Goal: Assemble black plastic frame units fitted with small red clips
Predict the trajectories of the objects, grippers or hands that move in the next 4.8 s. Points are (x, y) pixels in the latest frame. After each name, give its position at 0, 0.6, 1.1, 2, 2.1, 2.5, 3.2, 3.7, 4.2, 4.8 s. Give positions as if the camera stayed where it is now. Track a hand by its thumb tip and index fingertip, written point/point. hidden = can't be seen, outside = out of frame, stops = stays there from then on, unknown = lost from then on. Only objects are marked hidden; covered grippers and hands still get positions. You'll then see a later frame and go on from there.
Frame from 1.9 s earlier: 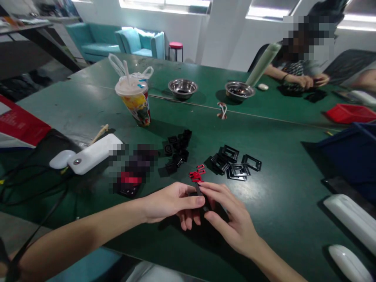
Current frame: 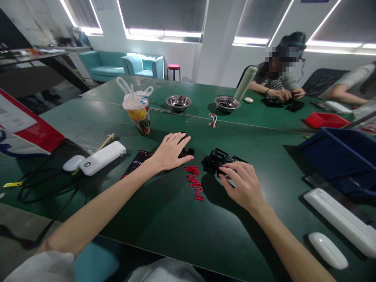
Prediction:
bunch of small red clips: (194, 181) (190, 169) stops
left hand: (191, 156)/(189, 139) (183, 178)/(181, 178) (182, 185)/(181, 185) (184, 191)/(187, 186) (183, 191)/(185, 187) (182, 193)/(181, 191) (149, 167)/(148, 149) (149, 166)/(150, 151) (176, 167)/(174, 170) (174, 176)/(171, 180)
right hand: (222, 174)/(219, 172) (195, 177)/(197, 178) (215, 166)/(214, 162) (214, 168)/(213, 163) (214, 167)/(214, 164) (214, 167)/(214, 165) (216, 166)/(215, 167) (217, 165)/(216, 167) (219, 166)/(217, 168) (219, 168)/(216, 168)

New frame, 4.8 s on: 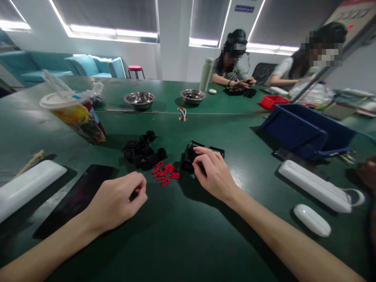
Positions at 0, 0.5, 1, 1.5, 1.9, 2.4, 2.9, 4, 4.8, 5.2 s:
black plastic frame: hidden hidden (198, 164) (196, 166) (196, 170) (194, 182) (186, 189) (174, 195) (172, 200) (172, 204)
left hand: (144, 188)/(141, 194) (144, 190)/(143, 195) (156, 198)/(165, 190) (157, 198)/(166, 187) (155, 201)/(162, 195) (156, 200)/(155, 200) (159, 200)/(161, 188) (160, 203)/(163, 187) (160, 208)/(163, 192) (160, 213)/(163, 195)
right hand: (197, 163)/(194, 164) (195, 164)/(194, 163) (194, 168)/(195, 159) (194, 171)/(194, 160) (193, 174)/(194, 163) (190, 185)/(190, 175) (184, 196)/(182, 185) (181, 201)/(175, 182) (181, 206)/(179, 193) (180, 209)/(180, 197)

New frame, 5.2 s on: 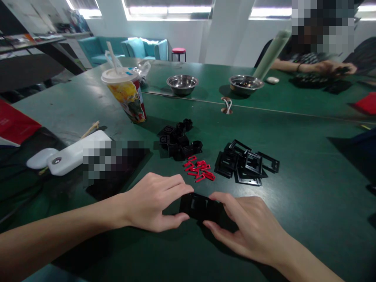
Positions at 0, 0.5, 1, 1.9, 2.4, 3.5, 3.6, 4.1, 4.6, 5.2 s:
black plastic frame: (201, 208) (202, 214) (202, 217) (202, 219) stops
left hand: (186, 212)/(192, 194) (183, 215)/(187, 202) (182, 221)/(185, 204) (179, 218)/(184, 207) (181, 221)/(184, 208) stops
right hand: (209, 218)/(211, 203) (207, 224)/(210, 208) (206, 232)/(210, 212) (205, 238)/(210, 215) (205, 236)/(211, 217) (207, 233)/(209, 215) (207, 233)/(209, 215) (208, 234)/(210, 217) (207, 234)/(209, 216) (207, 241)/(209, 215)

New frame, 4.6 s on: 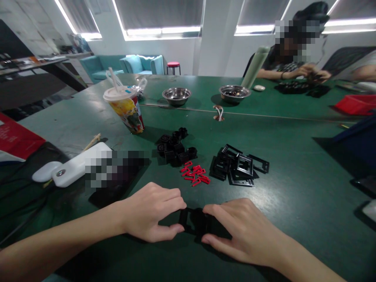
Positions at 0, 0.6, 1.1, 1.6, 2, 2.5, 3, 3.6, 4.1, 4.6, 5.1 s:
left hand: (181, 224)/(184, 213) (180, 224)/(182, 212) (181, 223)/(182, 211) (179, 201)/(178, 196) (176, 191)/(178, 185) (172, 179)/(172, 173) (171, 175)/(173, 164) (171, 175)/(173, 156) (170, 174)/(172, 156) (163, 168)/(170, 158) (164, 167)/(170, 155)

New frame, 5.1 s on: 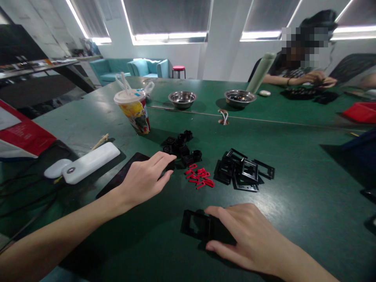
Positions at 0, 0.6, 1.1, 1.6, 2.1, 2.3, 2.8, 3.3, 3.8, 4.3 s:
black plastic socket block: (171, 165) (171, 165) (171, 165) (170, 164) (170, 165) (171, 166) (174, 170) (175, 179) (177, 184) (175, 184)
left hand: (170, 168)/(175, 158) (169, 168)/(173, 153) (169, 167)/(173, 155) (170, 167)/(175, 158) (172, 168)/(173, 161) (172, 170)/(172, 162) (175, 175)/(172, 171) (174, 182)/(173, 180) (175, 188)/(172, 185) (175, 188)/(179, 178)

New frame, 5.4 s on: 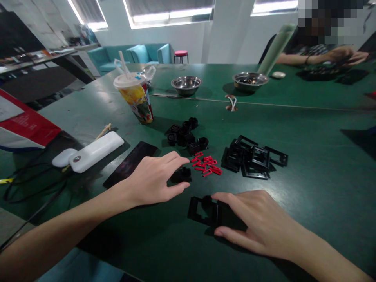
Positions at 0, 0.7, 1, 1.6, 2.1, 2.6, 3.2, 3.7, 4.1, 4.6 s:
black plastic frame: (206, 212) (200, 222) stops
black plastic socket block: (182, 175) (183, 174) (183, 173) (185, 175) (187, 179) (188, 180) (190, 178) (189, 177) (189, 179) (189, 182)
left hand: (185, 181)/(188, 163) (178, 169)/(178, 168) (178, 170)/(178, 170) (180, 174)/(178, 176) (182, 176)/(180, 178) (182, 177)/(182, 179) (182, 177)/(183, 179) (188, 181)/(182, 174) (185, 180)/(184, 176) (184, 178)/(185, 177)
right hand: (217, 226)/(214, 201) (218, 189)/(214, 187) (199, 168)/(200, 174) (198, 170)/(199, 176) (198, 183)/(195, 183) (198, 192)/(190, 187) (197, 175)/(192, 174) (196, 180)/(185, 174) (196, 179)/(190, 180) (195, 183)/(195, 188)

